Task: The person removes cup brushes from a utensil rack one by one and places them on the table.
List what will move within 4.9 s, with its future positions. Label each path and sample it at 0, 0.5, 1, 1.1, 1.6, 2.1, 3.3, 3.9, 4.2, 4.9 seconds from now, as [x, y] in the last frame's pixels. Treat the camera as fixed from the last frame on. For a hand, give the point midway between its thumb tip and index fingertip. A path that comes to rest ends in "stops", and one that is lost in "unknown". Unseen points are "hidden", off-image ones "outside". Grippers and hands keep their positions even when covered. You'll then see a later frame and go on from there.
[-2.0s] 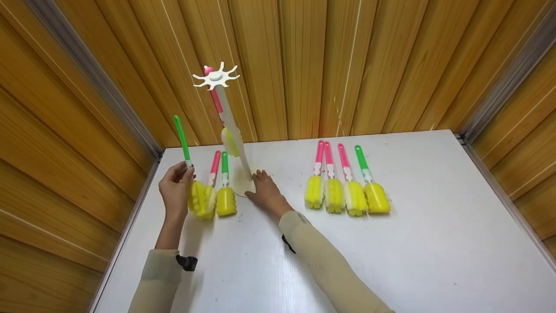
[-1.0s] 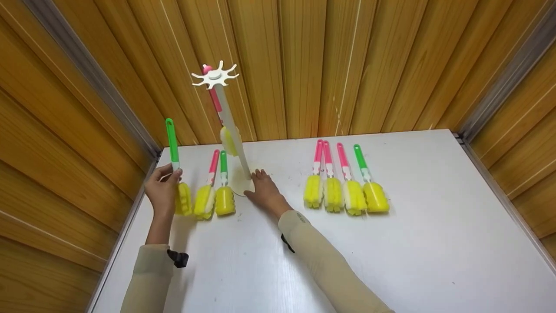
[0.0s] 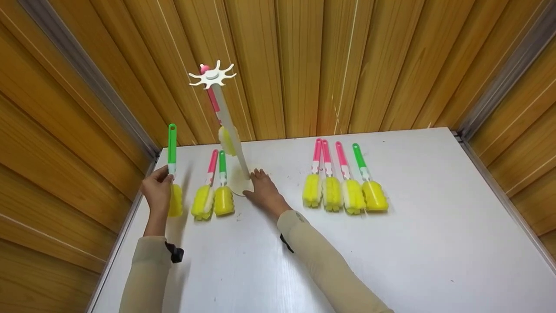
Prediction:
green-handled yellow sponge cup brush: [172, 170] [179, 176] [190, 181] [191, 182] [186, 185] [191, 181] [201, 179] stops
left hand: [173, 172] [181, 178] [191, 183] [192, 184] [188, 186] [192, 182] [201, 182] [204, 181] [202, 173] [215, 124]

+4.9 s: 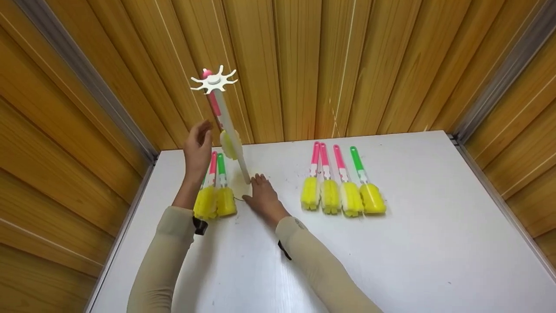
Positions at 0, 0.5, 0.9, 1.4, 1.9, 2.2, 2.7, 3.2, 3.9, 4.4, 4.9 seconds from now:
pink-handled yellow sponge cup brush: [219, 118] [219, 118] [219, 119] [219, 119] [219, 120] [218, 120] [217, 118] [216, 118] [216, 117] [206, 115] [205, 121]
left hand: [215, 127] [222, 115] [224, 116] [222, 119] [221, 120] [221, 120] [219, 119] [217, 118] [217, 117] [207, 116] [208, 123]

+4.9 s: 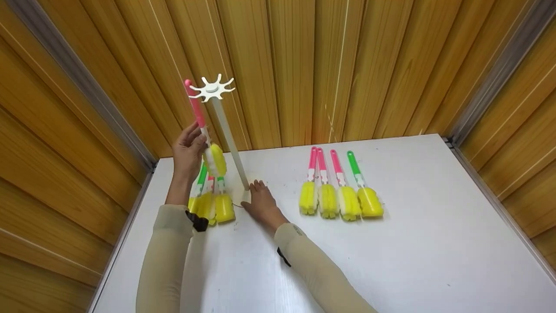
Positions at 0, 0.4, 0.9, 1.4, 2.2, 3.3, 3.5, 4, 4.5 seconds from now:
pink-handled yellow sponge cup brush: [203, 129] [202, 133] [200, 143] [194, 160] [176, 173] [158, 186] [160, 186] [169, 183] [175, 183]
left hand: [206, 130] [206, 135] [205, 145] [197, 161] [179, 173] [160, 186] [163, 186] [170, 181] [178, 181]

